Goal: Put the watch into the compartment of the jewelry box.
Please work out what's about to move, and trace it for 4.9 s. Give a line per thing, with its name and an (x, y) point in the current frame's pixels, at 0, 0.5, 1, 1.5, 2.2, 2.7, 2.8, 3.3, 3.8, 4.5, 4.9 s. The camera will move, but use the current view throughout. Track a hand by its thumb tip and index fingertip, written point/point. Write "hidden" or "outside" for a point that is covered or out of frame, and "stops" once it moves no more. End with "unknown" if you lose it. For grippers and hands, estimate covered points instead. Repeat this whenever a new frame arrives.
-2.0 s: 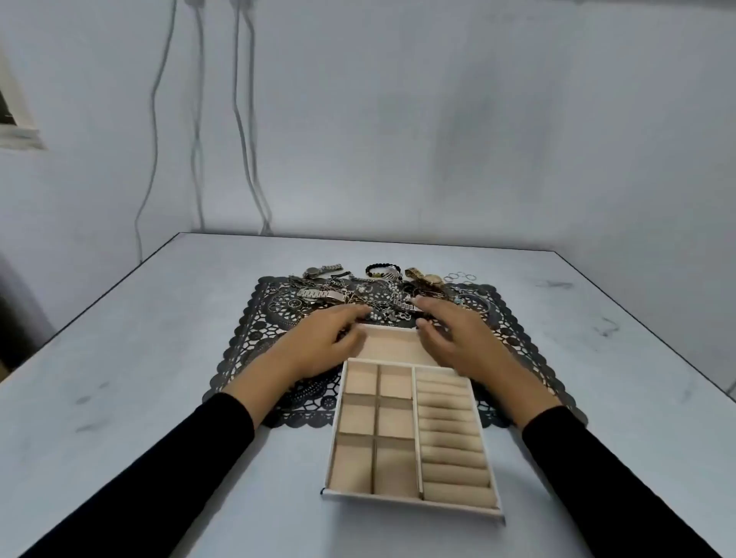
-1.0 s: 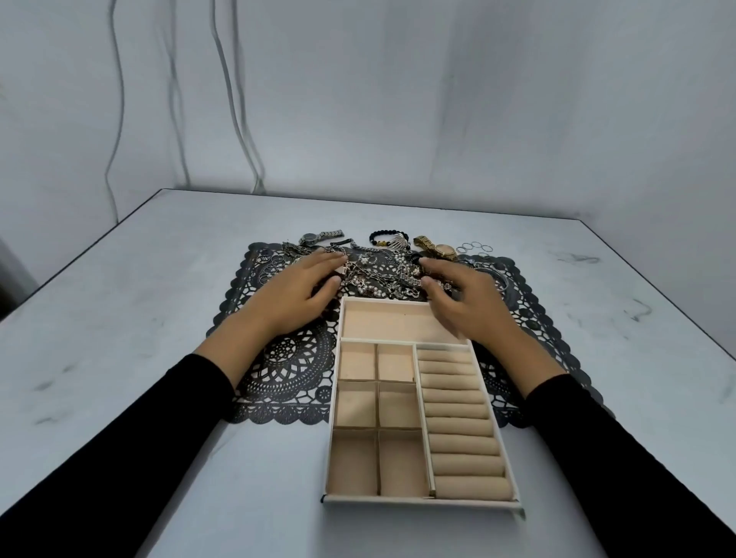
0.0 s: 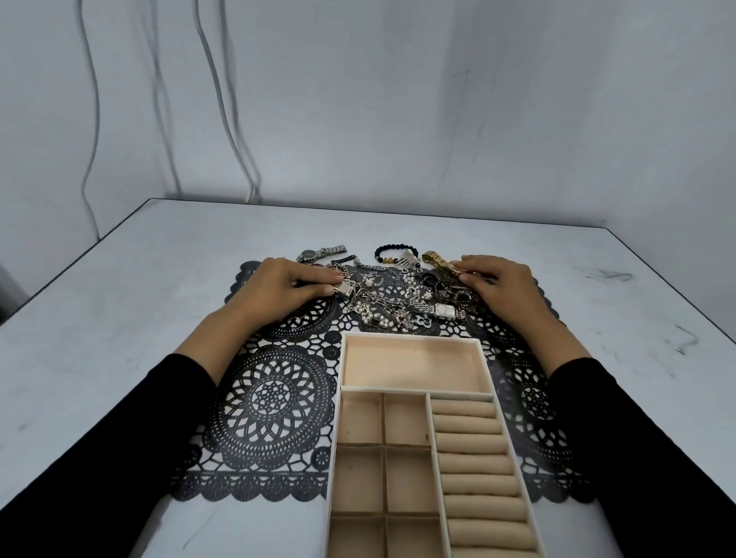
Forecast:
gold watch with round face: (453, 267) (454, 264) (451, 264) (453, 264) (453, 264) (451, 264) (454, 263) (456, 255) (461, 242) (455, 252) (436, 276)
silver watch with white oval face: (343, 288) (342, 284) (332, 273) (329, 276) (321, 283) (324, 270) (323, 268) (317, 284) (316, 275) (314, 278) (300, 309)
left hand: (333, 292)/(342, 275) (335, 285)/(344, 270) (332, 256)/(336, 248) (322, 265)/(324, 262) (321, 263)/(338, 268) (343, 286)/(342, 253) (340, 280)/(343, 252) (326, 265)/(328, 266) (327, 251)/(334, 244) (321, 262)/(330, 240) (309, 288)/(314, 264)
right hand: (461, 277)/(454, 262) (465, 272)/(453, 259) (467, 269)/(456, 256) (467, 271)/(455, 258) (467, 274)/(454, 262) (457, 270)/(454, 262) (457, 269)/(454, 261) (463, 263)/(457, 254) (466, 245)/(463, 240) (467, 248)/(455, 242) (450, 262)/(437, 251)

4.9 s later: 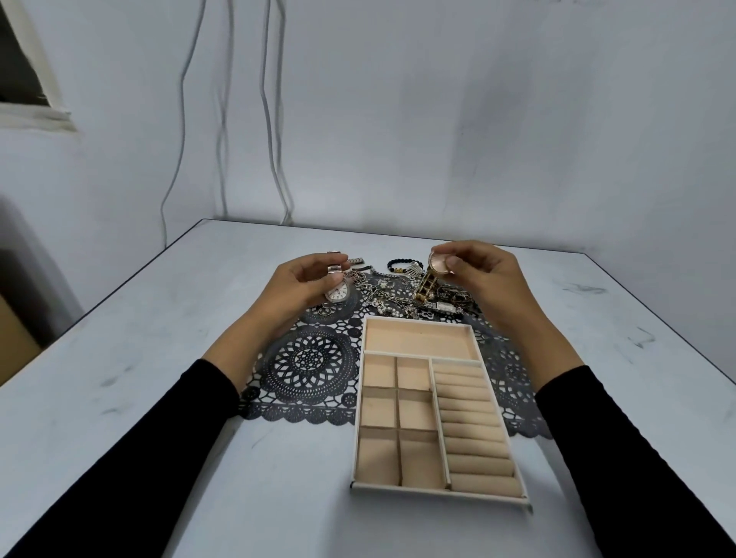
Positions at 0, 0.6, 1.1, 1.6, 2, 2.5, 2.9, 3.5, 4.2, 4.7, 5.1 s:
gold watch with round face: (437, 269) (383, 308) (374, 321) (370, 327) (372, 327) (373, 327) (373, 326) (382, 347) stops
silver watch with white oval face: (337, 289) (330, 293) (332, 296) (331, 297) (331, 299) (330, 297) (333, 300) (369, 308) (397, 331) (403, 340) (400, 341)
left hand: (341, 278)/(346, 260) (335, 281)/(341, 262) (337, 285)/(343, 266) (337, 286)/(343, 268) (337, 288)/(343, 269) (336, 287)/(341, 267) (339, 290)/(344, 270) (373, 296)/(379, 275) (405, 324)/(413, 302) (415, 324)/(425, 312) (409, 323)/(418, 310)
right hand: (448, 260)/(438, 252) (393, 302)/(382, 292) (383, 312)/(371, 309) (380, 317)/(367, 314) (381, 314)/(368, 313) (381, 316)/(370, 313) (380, 318)/(370, 309) (482, 312)/(477, 294) (497, 356)/(495, 338) stops

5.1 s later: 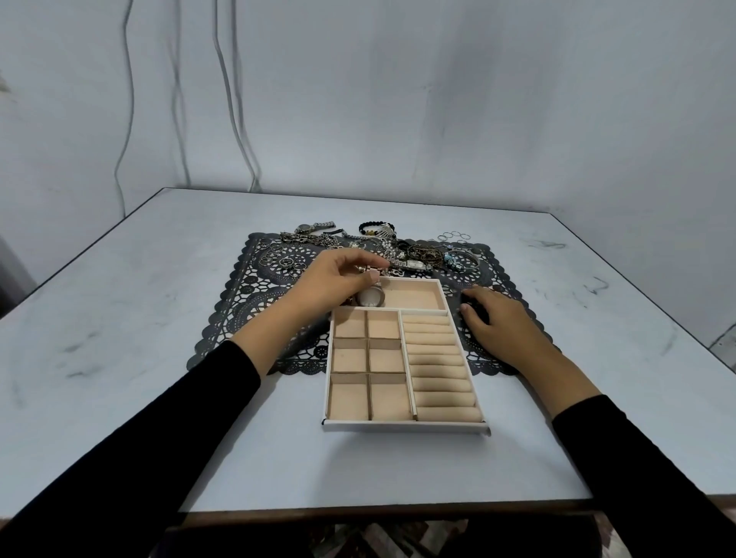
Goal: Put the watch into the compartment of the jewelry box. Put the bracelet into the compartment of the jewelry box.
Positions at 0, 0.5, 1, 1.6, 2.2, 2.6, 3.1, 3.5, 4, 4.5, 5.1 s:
left hand: (378, 278)/(387, 264) (377, 276)/(382, 257) (379, 278)/(388, 263) (384, 271)/(390, 252) (377, 269)/(377, 267) (381, 270)/(379, 264) (373, 272)/(369, 265) (370, 279)/(368, 266) (335, 239)/(341, 232) (341, 249)/(348, 241) (312, 219)/(316, 216)
right hand: (464, 306)/(462, 291) (463, 306)/(462, 291) (464, 306)/(462, 291) (464, 307)/(463, 292) (464, 307)/(463, 291) (463, 307)/(462, 291) (464, 307)/(462, 293) (464, 306)/(462, 291) (446, 268)/(439, 256) (417, 265)/(412, 257) (416, 270)/(417, 259)

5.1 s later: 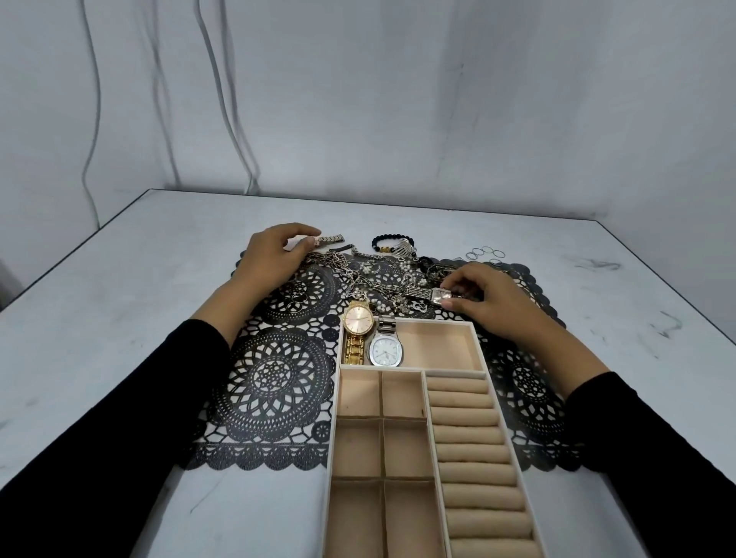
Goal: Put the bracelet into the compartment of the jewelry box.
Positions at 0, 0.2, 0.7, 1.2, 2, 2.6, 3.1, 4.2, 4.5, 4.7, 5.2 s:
silver watch with rectangular face: (440, 297) (440, 296) (442, 282) (447, 259) (462, 258) (426, 320) (412, 337) (410, 339) (409, 338) (409, 339) (411, 346)
slim silver watch with dark face: (323, 240) (324, 240) (322, 241) (326, 223) (315, 237) (314, 254) (321, 265) (327, 268) (327, 269) (330, 271) (342, 275)
left hand: (315, 237)/(321, 231) (311, 237)/(313, 230) (313, 247)/(311, 239) (316, 225)/(313, 219) (315, 236)/(321, 220) (316, 264)/(319, 240) (328, 277)/(330, 251) (331, 281)/(333, 255) (330, 283)/(332, 257) (334, 287)/(336, 262) (348, 287)/(349, 261)
right hand: (442, 303)/(444, 289) (444, 306)/(444, 292) (448, 289)/(445, 278) (456, 255)/(458, 234) (468, 241)/(467, 232) (429, 299)/(420, 288) (411, 325)/(404, 319) (403, 328)/(400, 312) (400, 327)/(399, 312) (403, 326)/(402, 310) (480, 314)/(475, 299)

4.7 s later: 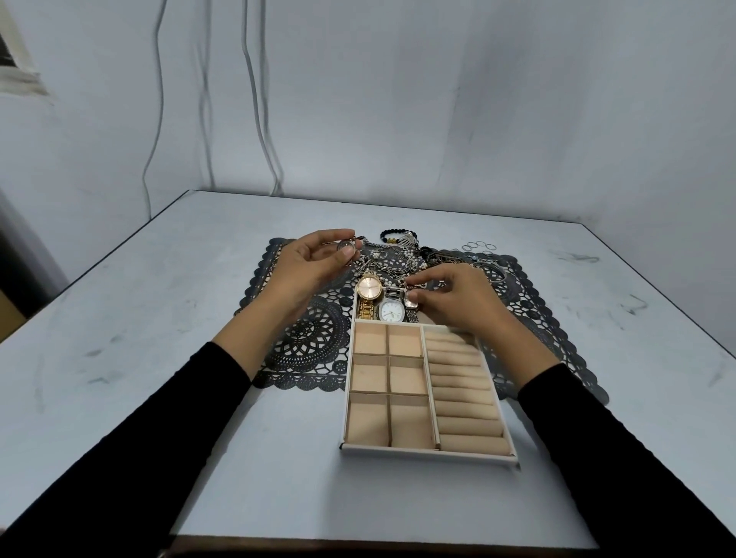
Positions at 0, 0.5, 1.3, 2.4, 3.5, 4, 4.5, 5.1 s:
slim silver watch with dark face: (348, 245) (358, 247) (433, 285) (440, 296) (435, 306) stops
left hand: (351, 257)/(353, 239) (362, 256)/(363, 237) (426, 280)/(435, 268) (439, 307)/(450, 270) (432, 307)/(444, 285) stops
right hand: (406, 293)/(405, 281) (469, 282)/(465, 271) (493, 320)/(493, 300) stops

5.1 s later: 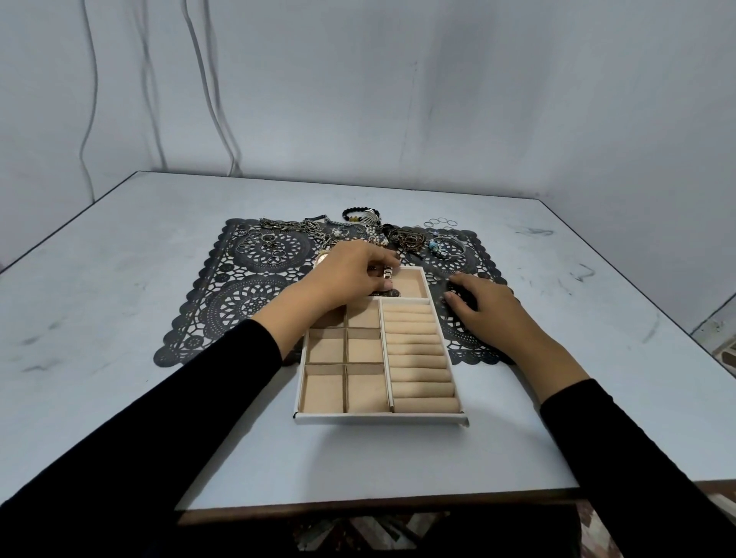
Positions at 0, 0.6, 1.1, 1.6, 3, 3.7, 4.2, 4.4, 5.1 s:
black beaded bracelet: (361, 214) (361, 214) (361, 214) (361, 214) (362, 215) (353, 200) (349, 192) (344, 190) (310, 200)
silver bracelet with turquoise charms: (442, 246) (442, 246) (442, 246) (436, 242) (436, 217) (435, 217) (431, 213) (430, 208) (424, 213)
left hand: (392, 286)/(400, 262) (349, 227)/(357, 219) (325, 237)/(331, 227) (339, 225)/(345, 215) (342, 210)/(345, 213) (347, 183)/(350, 181) (343, 176)/(347, 173) (339, 175)/(342, 169) (298, 176)/(302, 170)
right hand: (449, 293)/(448, 277) (452, 276)/(453, 261) (446, 255)/(445, 246) (444, 247)/(442, 244) (451, 211)/(446, 209) (450, 213)/(445, 211) (446, 203)/(443, 201) (447, 196)/(444, 194) (446, 203)/(444, 197)

